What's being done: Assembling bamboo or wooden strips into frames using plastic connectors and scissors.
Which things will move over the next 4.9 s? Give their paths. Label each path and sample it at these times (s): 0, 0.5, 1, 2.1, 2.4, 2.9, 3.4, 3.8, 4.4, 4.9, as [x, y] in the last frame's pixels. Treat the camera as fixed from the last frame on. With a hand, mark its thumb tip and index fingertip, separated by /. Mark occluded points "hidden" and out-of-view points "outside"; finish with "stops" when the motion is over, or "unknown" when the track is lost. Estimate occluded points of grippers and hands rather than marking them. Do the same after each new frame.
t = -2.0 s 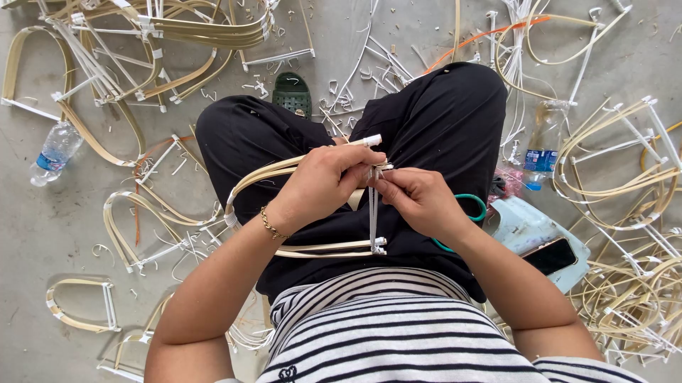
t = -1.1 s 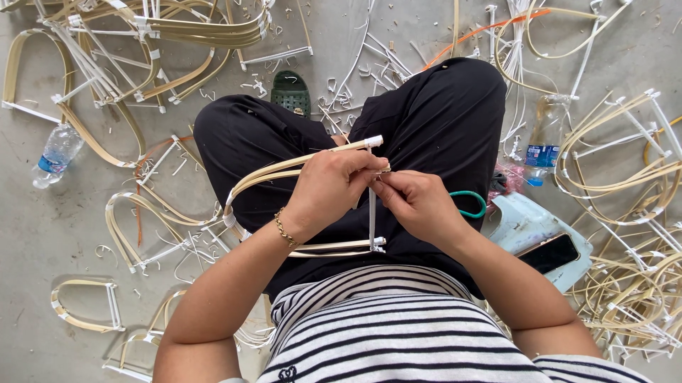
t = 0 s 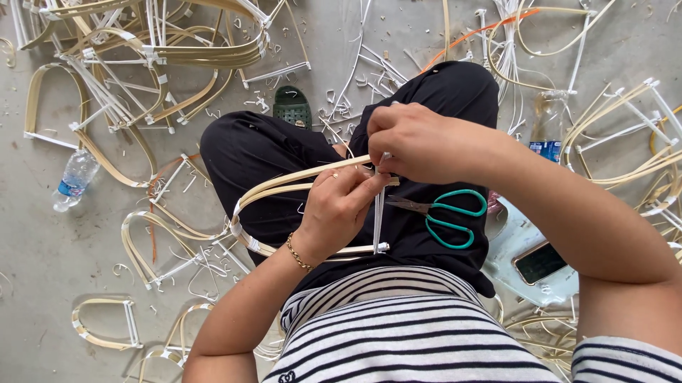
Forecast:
left hand: [375, 191]/[388, 177] [369, 196]/[372, 187] [353, 188]/[358, 181] [365, 185]/[368, 179] [364, 184]/[367, 179] [362, 174]/[360, 164] [358, 172]/[364, 167] [360, 174]/[370, 163] [370, 180]/[356, 177] [369, 182]/[361, 179]
right hand: [384, 172]/[383, 164] [379, 162]/[366, 145] [376, 173]/[381, 166] [416, 195]/[421, 200] [401, 180]/[412, 175] [372, 149]/[389, 148] [371, 174]/[367, 158] [387, 207]/[382, 199] [381, 183]/[375, 173] [403, 137]/[392, 137]

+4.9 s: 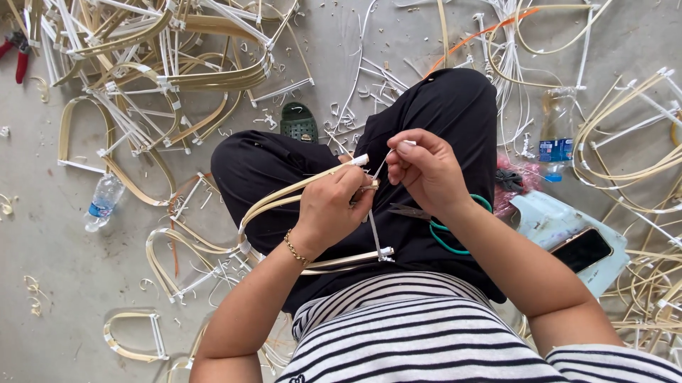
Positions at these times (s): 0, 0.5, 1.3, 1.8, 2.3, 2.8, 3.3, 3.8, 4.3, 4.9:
left hand: [372, 190]/[363, 187] [374, 187]/[362, 185] [360, 187]/[359, 181] [353, 182]/[356, 177] [353, 184]/[358, 179] [350, 185]/[358, 180] [369, 184]/[358, 180] [367, 185]/[353, 179] [357, 187]/[365, 178] [366, 215]/[386, 207]
right hand: [404, 145]/[393, 145] [394, 196]/[384, 193] [374, 194]/[363, 188] [374, 190]/[375, 182] [372, 190]/[380, 177] [373, 189]/[381, 176] [370, 190]/[373, 167] [373, 178]/[369, 173] [374, 179]/[358, 175] [373, 190]/[394, 211]

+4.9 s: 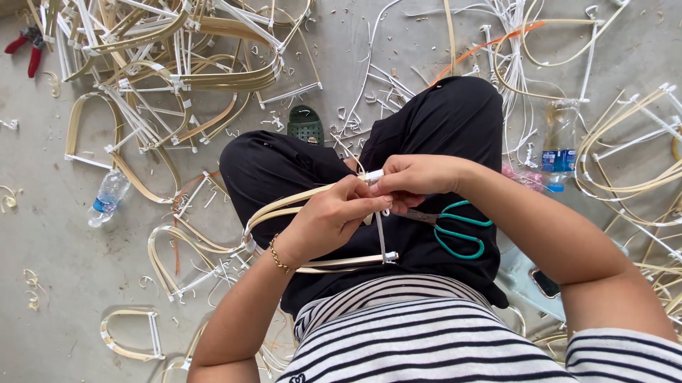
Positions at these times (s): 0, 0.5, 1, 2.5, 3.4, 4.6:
U-shaped bamboo frame with white bindings: [318, 226] [320, 225] [316, 222] [317, 234] [304, 254] [301, 251]
scissors with teal handles: [449, 223] [449, 223] [449, 223] [443, 224] [470, 217] [470, 217]
left hand: [368, 213]/[389, 204] [375, 218]/[395, 210] [362, 206]/[381, 197] [391, 238]/[378, 222] [337, 161]/[345, 153] [336, 203]/[332, 190]
right hand: [375, 189]/[396, 210] [376, 197]/[393, 216] [377, 180]/[379, 191] [448, 251]/[432, 226] [362, 256]/[331, 195] [365, 195]/[360, 214]

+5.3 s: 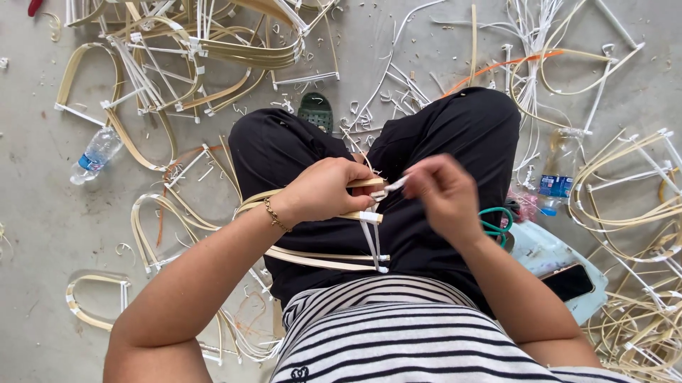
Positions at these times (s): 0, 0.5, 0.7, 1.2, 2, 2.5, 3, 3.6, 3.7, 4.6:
U-shaped bamboo frame with white bindings: [314, 229] [317, 227] [316, 226] [324, 221] [322, 220] [326, 224] [324, 222] [329, 221] [328, 222] [327, 227]
left hand: [371, 203]/[374, 189] [374, 201]/[372, 193] [373, 201]/[373, 194] [371, 187]/[382, 175] [372, 191]/[384, 182] [381, 194]/[393, 189] [373, 191]/[379, 184] [369, 179]/[367, 177] [370, 179]/[368, 178] [374, 192]/[381, 188]
right hand: [419, 173]/[417, 169] [392, 202]/[390, 174] [385, 213]/[388, 181] [377, 207]/[377, 204] [392, 212]/[391, 202] [393, 160]/[389, 167] [361, 181]/[350, 181] [373, 187]/[379, 178] [385, 181]/[389, 176] [394, 200]/[395, 192]

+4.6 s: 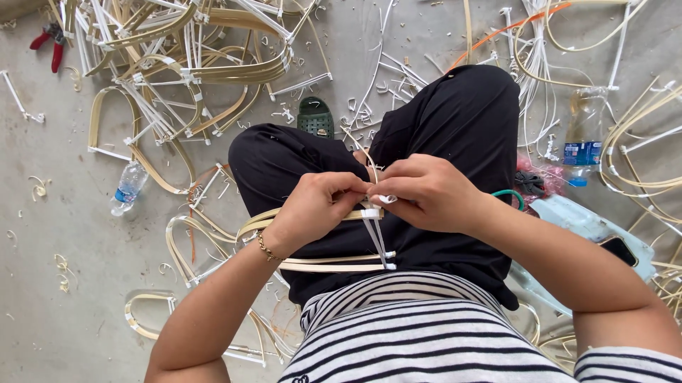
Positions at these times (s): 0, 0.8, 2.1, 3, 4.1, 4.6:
left hand: [361, 196]/[368, 190] [355, 195]/[338, 194] [350, 191]/[343, 190] [354, 216]/[344, 204] [356, 196]/[347, 195] [349, 198]/[350, 195]
right hand: [379, 203]/[378, 194] [406, 233]/[403, 219] [381, 214]/[366, 197] [359, 186]/[359, 185] [368, 196]/[358, 183] [364, 198]/[349, 190]

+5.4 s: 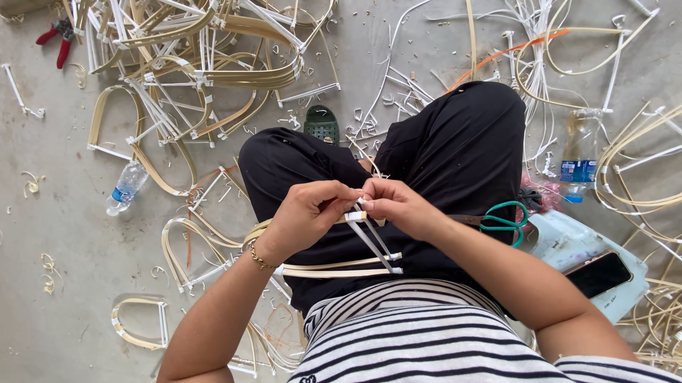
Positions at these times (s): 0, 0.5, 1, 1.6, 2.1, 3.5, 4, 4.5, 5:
U-shaped bamboo frame with white bindings: [323, 240] [325, 243] [325, 239] [307, 217] [345, 234] [457, 170] [456, 178] [238, 53] [255, 69]
scissors with teal handles: [490, 222] [490, 222] [490, 222] [510, 244] [411, 262] [469, 245] stops
left hand: [353, 201]/[358, 194] [354, 209]/[361, 202] [342, 197]/[352, 186] [295, 143]/[306, 133] [336, 154]/[352, 146] [356, 202]/[360, 164] [379, 223]/[381, 182] [199, 82]/[186, 81] [278, 254]/[278, 258]
right hand: [364, 206]/[366, 208] [364, 193]/[362, 200] [415, 198]/[415, 193] [509, 247]/[517, 208] [403, 218]/[357, 213] [454, 178]/[452, 144] [445, 185]/[438, 152] [466, 186]/[457, 154] [513, 149]/[509, 155]

